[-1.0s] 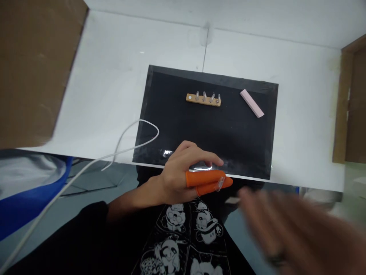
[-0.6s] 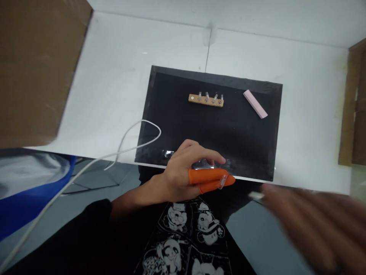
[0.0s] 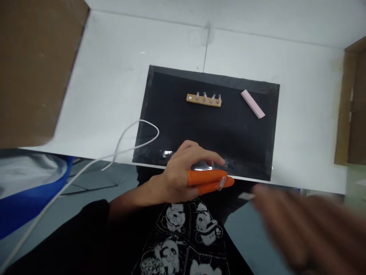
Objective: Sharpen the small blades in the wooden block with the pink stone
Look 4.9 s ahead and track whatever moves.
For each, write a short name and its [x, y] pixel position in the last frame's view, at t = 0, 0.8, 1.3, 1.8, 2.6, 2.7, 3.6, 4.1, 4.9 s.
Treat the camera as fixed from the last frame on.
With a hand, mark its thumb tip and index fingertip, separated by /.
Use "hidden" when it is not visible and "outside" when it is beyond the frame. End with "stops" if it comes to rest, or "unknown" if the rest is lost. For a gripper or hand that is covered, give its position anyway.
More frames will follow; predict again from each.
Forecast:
small clear blade on metal peg: [222, 183] [224, 185] [221, 182] [217, 171] [190, 98] [193, 97] [191, 97] stops
small thin white file: [247, 199] [238, 204] [242, 194] [239, 183] [204, 180] [203, 181] [157, 171] [155, 169] [155, 167]
left hand: [225, 182]/[223, 168] [227, 185]/[224, 172] [225, 180]/[223, 166] [221, 172]/[217, 155] [193, 102]/[189, 91] [195, 102]/[191, 96] [196, 104]/[194, 97] [193, 102]/[195, 99] [196, 105]/[195, 95]

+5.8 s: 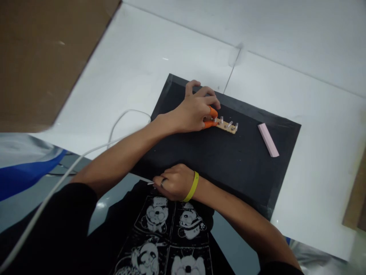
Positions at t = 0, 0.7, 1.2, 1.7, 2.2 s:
small clear blade on metal peg: [216, 121] [217, 134] [212, 151] stops
left hand: [214, 122]/[214, 123] [216, 133]/[215, 133] [210, 150]/[211, 148] [212, 151]/[214, 149] [212, 150]/[211, 149]

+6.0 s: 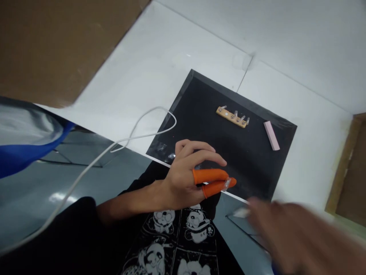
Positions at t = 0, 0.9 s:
small thin white file: [241, 213] [204, 244]
right hand: [238, 236]/[230, 226] [255, 248]/[233, 228]

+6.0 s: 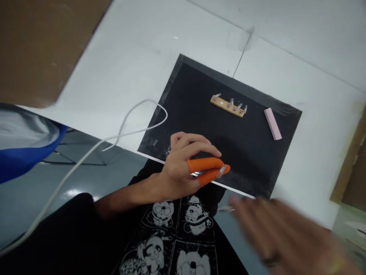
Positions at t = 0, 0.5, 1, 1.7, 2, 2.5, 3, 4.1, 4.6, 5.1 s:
small clear blade on metal peg: [222, 171] [227, 154] [227, 136] [228, 99] [229, 98] [227, 96] stops
small thin white file: [225, 209] [220, 189] [216, 174] [228, 138] [226, 138] [227, 137] [224, 136] [224, 135] [236, 128] [240, 136]
left hand: [223, 165]/[220, 160] [227, 155]/[225, 148] [228, 140]/[226, 133] [226, 100]/[224, 99] [228, 100]/[225, 100] [230, 101]/[225, 97] [228, 104]/[226, 86] [223, 103]/[216, 96] stops

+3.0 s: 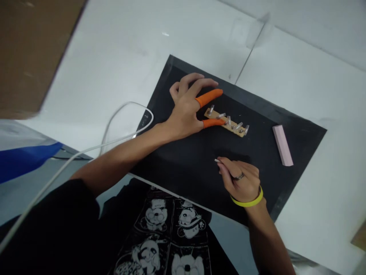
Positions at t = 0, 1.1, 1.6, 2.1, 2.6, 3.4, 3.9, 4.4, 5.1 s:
small thin white file: [217, 160] [217, 159] [232, 152] [238, 158] hidden hidden hidden hidden hidden
left hand: [224, 122]/[223, 99] [219, 118]/[211, 109] [218, 118]/[214, 106] [219, 116]/[213, 106] [223, 134]/[221, 93] [239, 151]/[254, 136] [274, 157]/[292, 150] [283, 164]/[296, 144] [280, 164]/[305, 152]
right hand: [220, 165]/[217, 159] [221, 164]/[217, 159] [234, 159]/[232, 153] [240, 162]/[245, 168] [238, 162]/[245, 161] [251, 176]/[252, 174] [256, 177]/[258, 178] [265, 180]/[260, 175] [276, 191]/[273, 179]

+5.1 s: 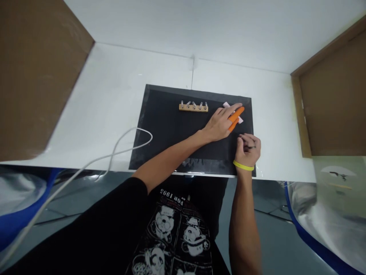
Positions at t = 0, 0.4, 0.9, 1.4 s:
small thin white file: hidden [233, 138] [233, 131] [233, 123]
left hand: [235, 121]/[243, 110] [233, 122]/[241, 112] [233, 133]/[244, 126] [228, 152]/[235, 148]
right hand: [242, 139]/[240, 136] [235, 140]/[232, 138] [233, 141]/[232, 140] [233, 124]/[231, 123]

